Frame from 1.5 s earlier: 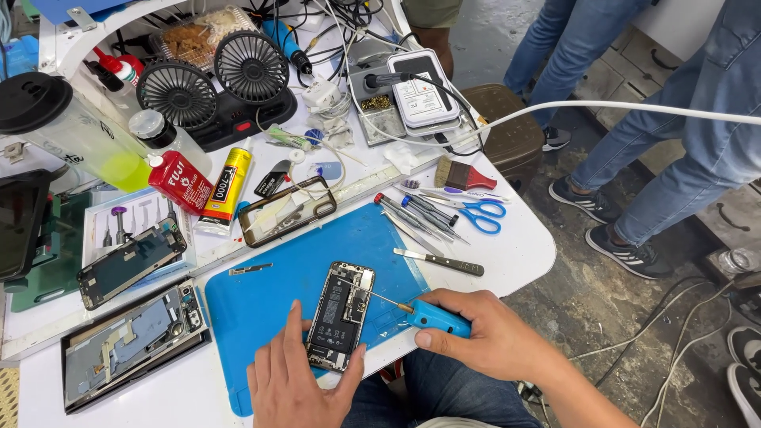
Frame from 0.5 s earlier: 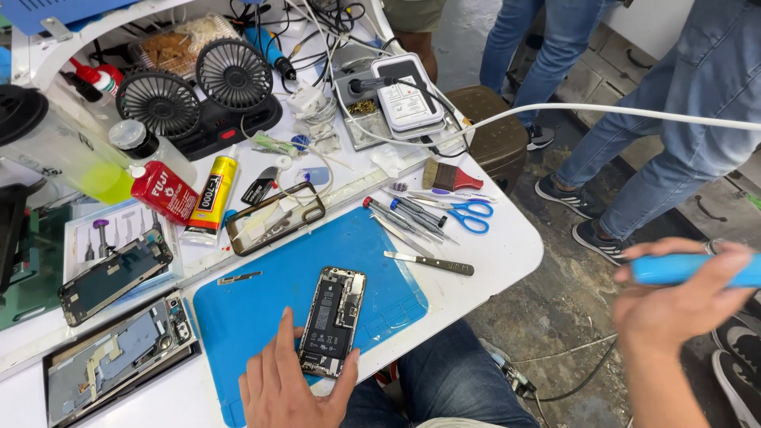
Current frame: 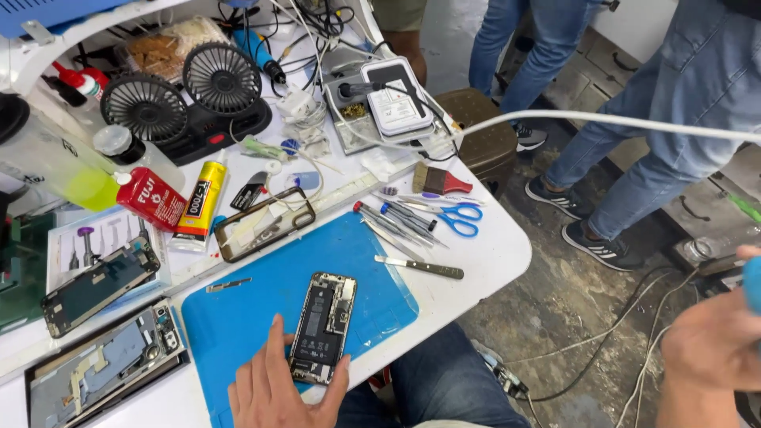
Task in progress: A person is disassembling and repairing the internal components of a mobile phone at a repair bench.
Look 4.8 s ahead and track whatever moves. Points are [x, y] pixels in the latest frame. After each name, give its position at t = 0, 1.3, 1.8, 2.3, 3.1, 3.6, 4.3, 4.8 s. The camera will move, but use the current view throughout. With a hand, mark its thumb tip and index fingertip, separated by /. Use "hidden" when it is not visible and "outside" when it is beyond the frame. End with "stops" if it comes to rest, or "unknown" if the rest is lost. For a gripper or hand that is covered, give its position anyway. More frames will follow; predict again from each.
blue rotary tool with metal rod: [753, 285] [628, 324] [455, 328] [446, 375] [419, 311] [452, 326] [400, 315] [399, 321]
right hand: [752, 331]/[760, 312] [575, 291]/[599, 273] [443, 341]/[427, 309] [436, 387]/[413, 350] [397, 326]/[397, 295] [433, 341]/[429, 307] [381, 329]/[380, 293] [381, 337]/[376, 301]

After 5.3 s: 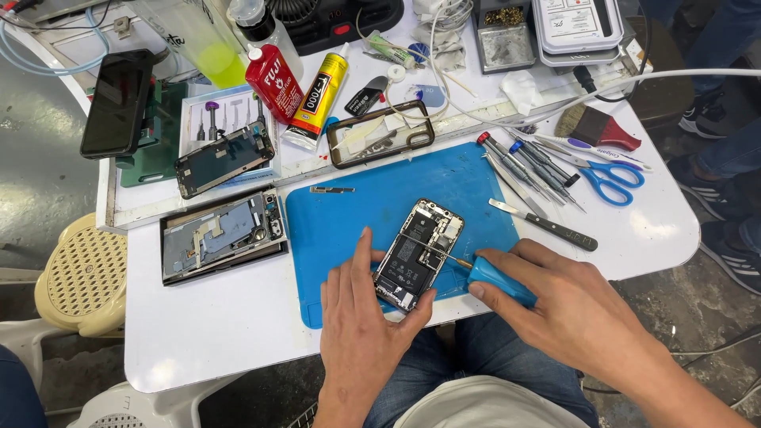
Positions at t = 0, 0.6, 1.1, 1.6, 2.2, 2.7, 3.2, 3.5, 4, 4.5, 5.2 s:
opened phone with exposed battery: [419, 256] [419, 256] [418, 256] [415, 258] [415, 258] [415, 258] [416, 256] [419, 254] [410, 241] [407, 234] [415, 264]
blue rotary tool with metal rod: [502, 282] [504, 283] [508, 284] [546, 382] [554, 344] [572, 322] [580, 285] [575, 277] [568, 281] [569, 283] [579, 283]
left hand: [433, 293]/[367, 233] [434, 292]/[366, 233] [435, 297]/[365, 237] [427, 401]/[426, 392] [328, 384]/[316, 416] [323, 403]/[312, 426] [388, 284]/[379, 262] [427, 308]/[376, 256] [389, 294]/[365, 234] [394, 263]/[376, 219] [426, 234]/[414, 215]
right hand: [481, 296]/[476, 253] [483, 295]/[478, 253] [485, 299]/[483, 254] [525, 407]/[488, 362] [535, 368]/[506, 326] [551, 344]/[528, 299] [556, 303]/[549, 271] [553, 294]/[546, 258] [544, 304]/[536, 261] [546, 302]/[534, 262] [553, 298]/[549, 261]

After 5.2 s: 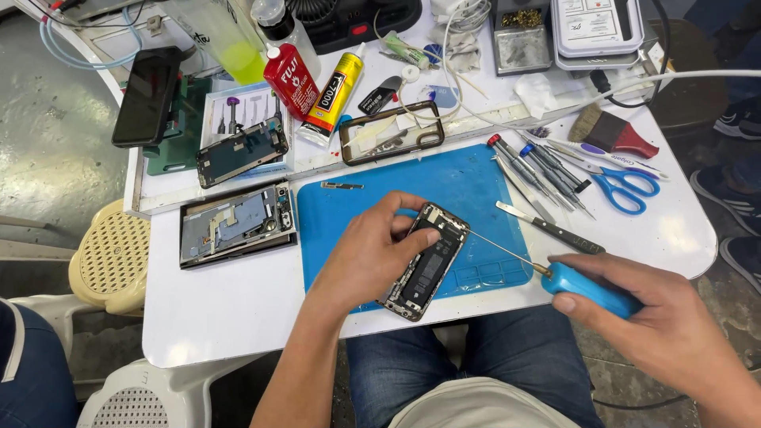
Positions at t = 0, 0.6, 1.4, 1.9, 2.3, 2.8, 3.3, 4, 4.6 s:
blue rotary tool with metal rod: [589, 290] [523, 279] [512, 275] [512, 277] [511, 278] [510, 282] stops
left hand: [435, 232]/[425, 213] [440, 304]/[382, 236] [439, 299]/[379, 239] stops
right hand: [561, 303]/[559, 266] [503, 295]/[506, 248] [491, 287]/[496, 247] [491, 291]/[496, 252] [493, 295]/[497, 252] [491, 298]/[493, 255] [492, 298]/[492, 254] [491, 300]/[490, 258] [490, 303]/[487, 261]

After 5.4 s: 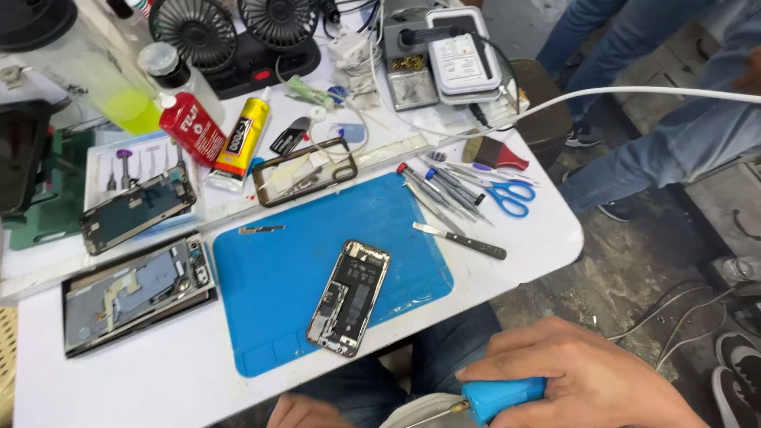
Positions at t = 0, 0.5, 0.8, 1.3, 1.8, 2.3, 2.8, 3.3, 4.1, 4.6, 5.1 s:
opened phone with exposed battery: [348, 297] [348, 297] [348, 297] [366, 298] stops
blue rotary tool with metal rod: [503, 396] [487, 308] [456, 285] [484, 269] [480, 290] [496, 300] [494, 299] [501, 289] [562, 301] [514, 227] [389, 108]
right hand: [494, 416]/[452, 372] [471, 329]/[449, 293] [436, 300]/[422, 265] [462, 275]/[461, 247] [457, 298]/[460, 268] [474, 313]/[473, 275] [473, 313]/[473, 273] [478, 302]/[484, 267] [560, 293]/[530, 249] [506, 226]/[496, 177] [379, 118]/[392, 101]

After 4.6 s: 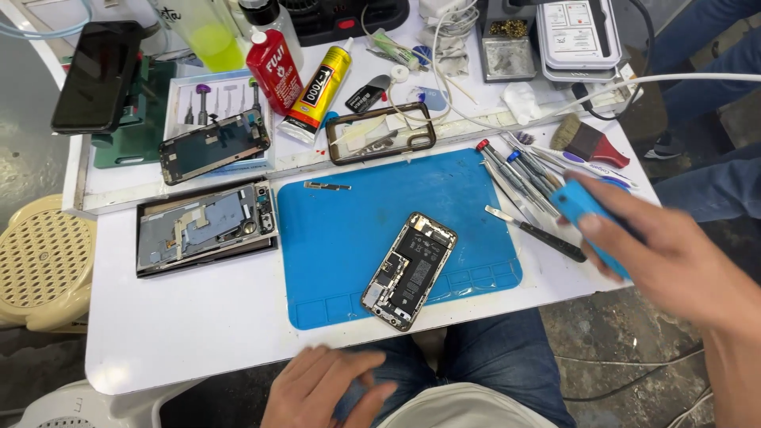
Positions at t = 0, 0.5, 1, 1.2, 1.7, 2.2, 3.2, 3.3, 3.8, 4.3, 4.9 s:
blue rotary tool with metal rod: [592, 226] [474, 74] [462, 85] [468, 86] stops
metal tweezers: [509, 194] [509, 194] [509, 194] [509, 194] [509, 194] [532, 187] [451, 226] [450, 226] [457, 228] [476, 245] [477, 245]
left hand: [397, 385]/[383, 361] [431, 310]/[394, 256] [430, 309]/[394, 251] [431, 306]/[391, 248] [427, 300]/[395, 250] [431, 301]/[395, 253] [423, 305]/[416, 263] stops
right hand: [588, 222]/[582, 167] [461, 83]/[478, 66] [460, 75]/[473, 51] [523, 155]/[534, 157] [510, 188]/[528, 185] [518, 178]/[530, 174] [449, 233]/[444, 223] [448, 233]/[443, 222] [454, 234]/[447, 222] [476, 255]/[469, 244] [476, 256]/[470, 245]

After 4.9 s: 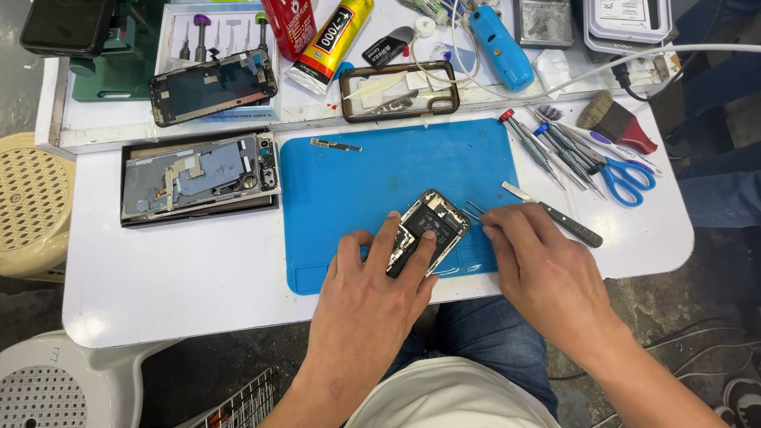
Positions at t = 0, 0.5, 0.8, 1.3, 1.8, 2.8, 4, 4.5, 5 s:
metal tweezers: [496, 222] [495, 228] [473, 212] [475, 220] [498, 238] [491, 227] [500, 234] [495, 234] [489, 234]
right hand: [493, 234]/[487, 222] [498, 243]/[494, 231] [474, 223]/[473, 212] [482, 228]/[480, 217] [499, 240]/[496, 223] [483, 226]/[483, 216] [493, 234]/[493, 228] [490, 232]/[489, 226] [484, 230]/[486, 225]

